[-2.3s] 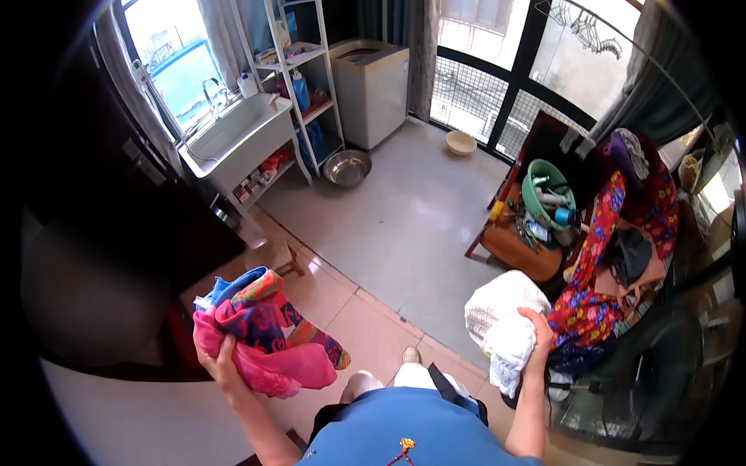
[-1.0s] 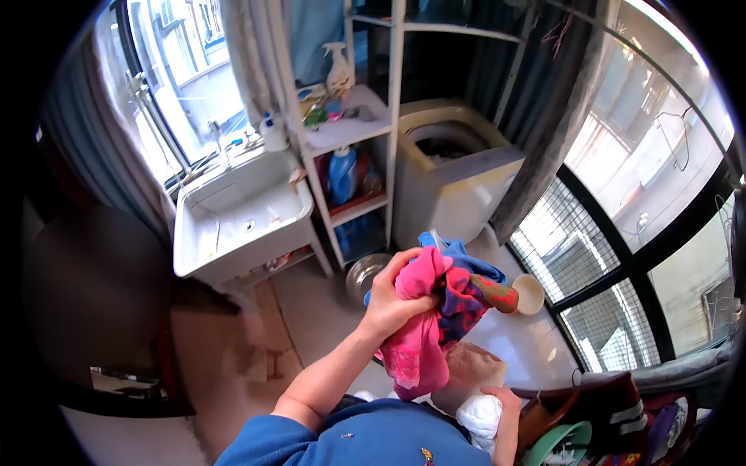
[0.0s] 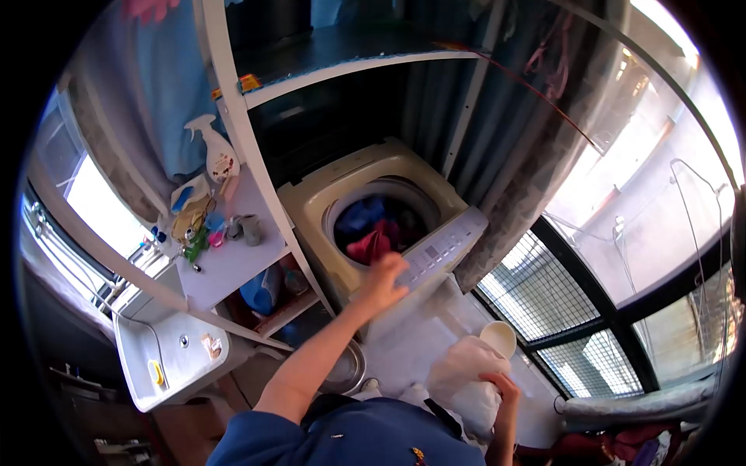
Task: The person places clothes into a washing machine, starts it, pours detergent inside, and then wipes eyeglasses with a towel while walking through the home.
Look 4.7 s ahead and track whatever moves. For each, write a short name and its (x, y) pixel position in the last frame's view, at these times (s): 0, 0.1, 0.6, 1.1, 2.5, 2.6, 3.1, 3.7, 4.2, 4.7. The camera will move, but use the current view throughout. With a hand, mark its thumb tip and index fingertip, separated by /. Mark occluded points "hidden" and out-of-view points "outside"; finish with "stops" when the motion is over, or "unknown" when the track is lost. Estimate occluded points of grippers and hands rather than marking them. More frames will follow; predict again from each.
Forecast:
pale pink towel: (462, 365) (450, 346) (363, 282) (260, 302) (264, 384) (267, 378) (278, 345) (292, 353) (291, 347) (275, 340)
white diaper-like cloth: (478, 408) (470, 388) (410, 315) (345, 304) (220, 249) (218, 253) stops
black washing machine lid: (326, 122) (326, 122) (326, 122) (326, 122) (326, 122) (326, 122) (326, 122) (318, 142) (322, 142) (335, 158)
left hand: (406, 289)/(408, 264) (411, 323)/(415, 302) (407, 339)/(367, 290) (282, 361)/(232, 349) (256, 409)/(244, 392) (257, 393)/(239, 379) (262, 360)/(252, 346) (287, 372)/(275, 361) (290, 369)/(281, 357) (269, 351)/(249, 331)
right hand: (489, 388)/(482, 380) (478, 367)/(472, 357) (396, 314)/(383, 292) (320, 279)/(305, 273) (220, 229)/(215, 210) (234, 237)/(234, 209) (315, 112)/(306, 104) (302, 71)/(300, 65) (304, 73)/(302, 67) (366, 175)/(360, 163)

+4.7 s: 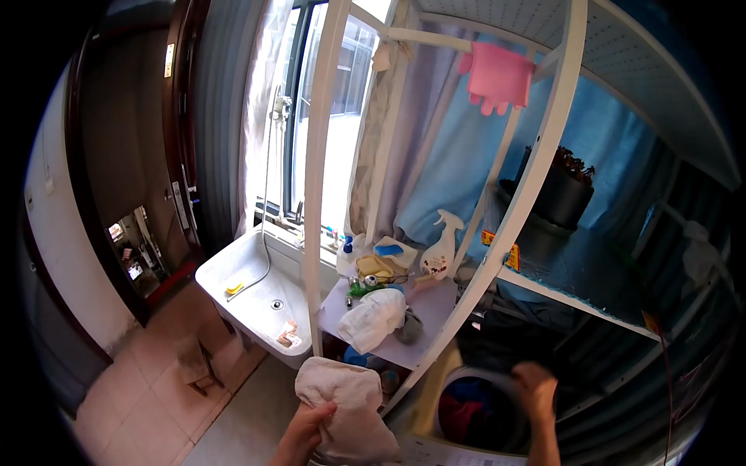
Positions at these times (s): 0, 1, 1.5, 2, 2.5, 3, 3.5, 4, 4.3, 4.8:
pale pink towel: (344, 405) (370, 440) outside outside outside outside outside outside outside outside
black washing machine lid: (507, 344) (491, 394) stops
left hand: (334, 406)/(337, 380) (359, 454)/(374, 422) outside/(383, 444) outside outside outside outside outside outside outside
right hand: (513, 382)/(519, 371) (451, 449)/(457, 440) outside outside outside outside outside outside/(456, 465) outside/(456, 465) outside

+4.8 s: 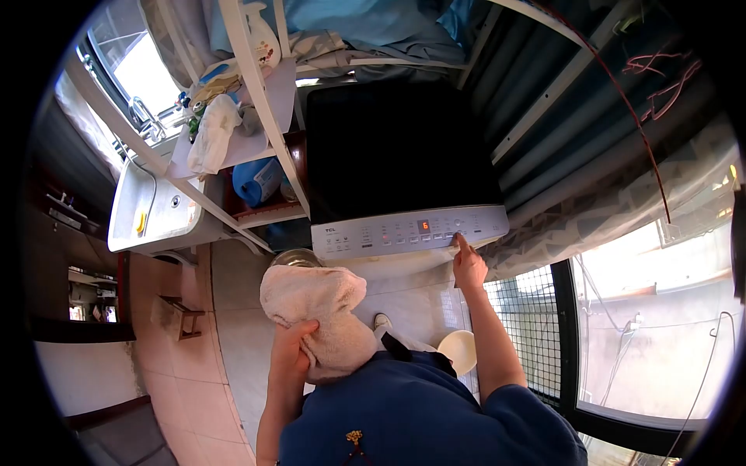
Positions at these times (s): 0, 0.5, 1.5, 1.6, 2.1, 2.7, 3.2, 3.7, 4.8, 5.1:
pale pink towel: (319, 315) (308, 312) (197, 340) (224, 323) (226, 364) (209, 305) (209, 297) (177, 278) (171, 121) (191, 143)
left hand: (314, 325)/(302, 294) (304, 323)/(294, 290) (199, 359)/(190, 339) (237, 364)/(226, 344) (213, 370)/(210, 348) (205, 360)/(202, 340) (200, 303)/(207, 287) (161, 280)/(167, 263) (161, 159)/(148, 132) (198, 156)/(193, 134)
right hand: (459, 254)/(460, 233) (432, 254)/(432, 248) (238, 317)/(237, 305) (231, 325)/(225, 310) (225, 326)/(219, 288) (185, 279)/(183, 277) (189, 285)/(185, 285) (158, 270)/(159, 265) (175, 133)/(179, 126) (212, 138)/(210, 130)

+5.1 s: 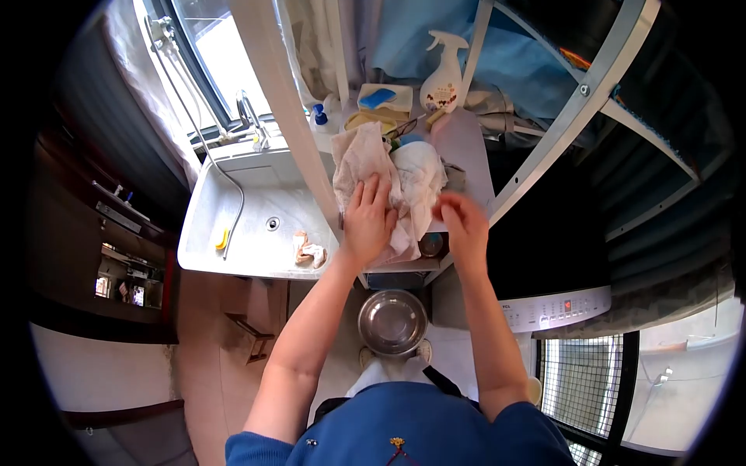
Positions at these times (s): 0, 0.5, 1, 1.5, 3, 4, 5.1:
blue detergent bottle: hidden hidden hidden hidden (400, 348) (527, 381) (601, 363)
left hand: (393, 213)/(391, 183) (375, 265)/(373, 239) (329, 351)/(320, 333) (323, 353)/(316, 338) (378, 356)/(394, 302) (546, 419)/(567, 375) (497, 279)/(493, 280)
right hand: (444, 209)/(440, 198) (408, 239)/(408, 236) (389, 230)/(390, 222) (394, 218)/(396, 205) (414, 362)/(397, 343) (561, 426)/(566, 390) (622, 376)/(625, 374)

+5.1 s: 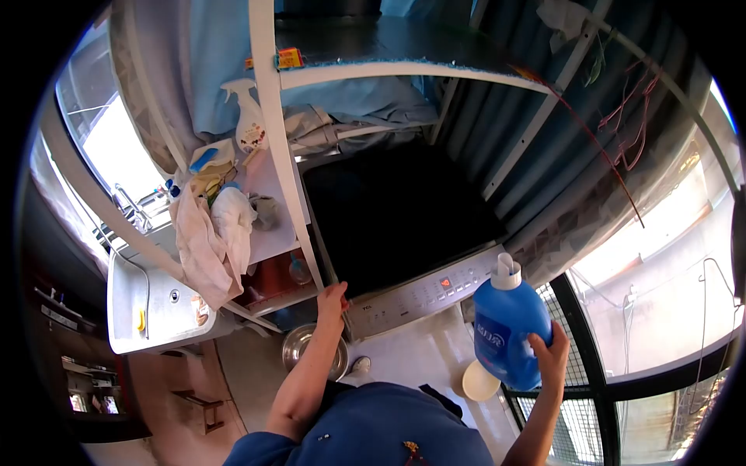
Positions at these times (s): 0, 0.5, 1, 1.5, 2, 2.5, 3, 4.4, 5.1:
black washing machine lid: (399, 216) (403, 178) (389, 160) (385, 161) (386, 158) (385, 157) (388, 145) (390, 229) (390, 229)
blue detergent bottle: (511, 326) (505, 285) (481, 227) (469, 206) (468, 198) (467, 202) (463, 221) (399, 377) (272, 313)
left hand: (344, 283)/(343, 286) (325, 223)/(330, 217) (315, 201)/(324, 193) (313, 201)/(323, 189) (313, 200)/(325, 186) (312, 200)/(323, 189) (308, 189)/(317, 184) (324, 371)/(320, 360) (214, 393)/(213, 385)
right hand: (528, 334)/(538, 329) (513, 269)/(521, 260) (457, 208)/(472, 200) (440, 190)/(451, 167) (438, 191)/(445, 168) (441, 182)/(454, 166) (476, 195)/(484, 209) (425, 398)/(426, 382) (271, 319)/(273, 308)

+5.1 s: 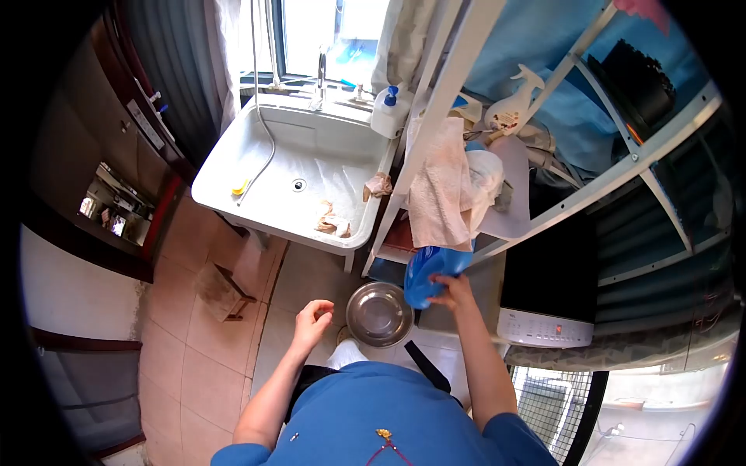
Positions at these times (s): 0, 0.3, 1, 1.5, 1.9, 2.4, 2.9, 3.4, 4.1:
pale pink towel: (441, 186) (441, 186) (441, 186) (440, 186) (466, 169) (410, 277) (396, 270) (394, 314) (341, 307)
blue detergent bottle: (434, 273) (413, 240) hidden hidden hidden (423, 234) stops
left hand: (330, 315)/(331, 306) (327, 313)/(329, 304) (409, 262)/(414, 247) (464, 155)/(456, 120) (461, 172)/(466, 131) (429, 281)/(432, 254) (339, 234)/(327, 207) (373, 323)/(381, 292) (341, 295)/(352, 292)
right hand: (436, 279)/(436, 269) (428, 229)/(430, 224) (425, 229)/(425, 227) (412, 291)/(409, 289) (453, 291)/(450, 285) (428, 289)/(434, 239) (459, 253)/(450, 244) (406, 272)/(401, 267) (414, 311)/(406, 270)

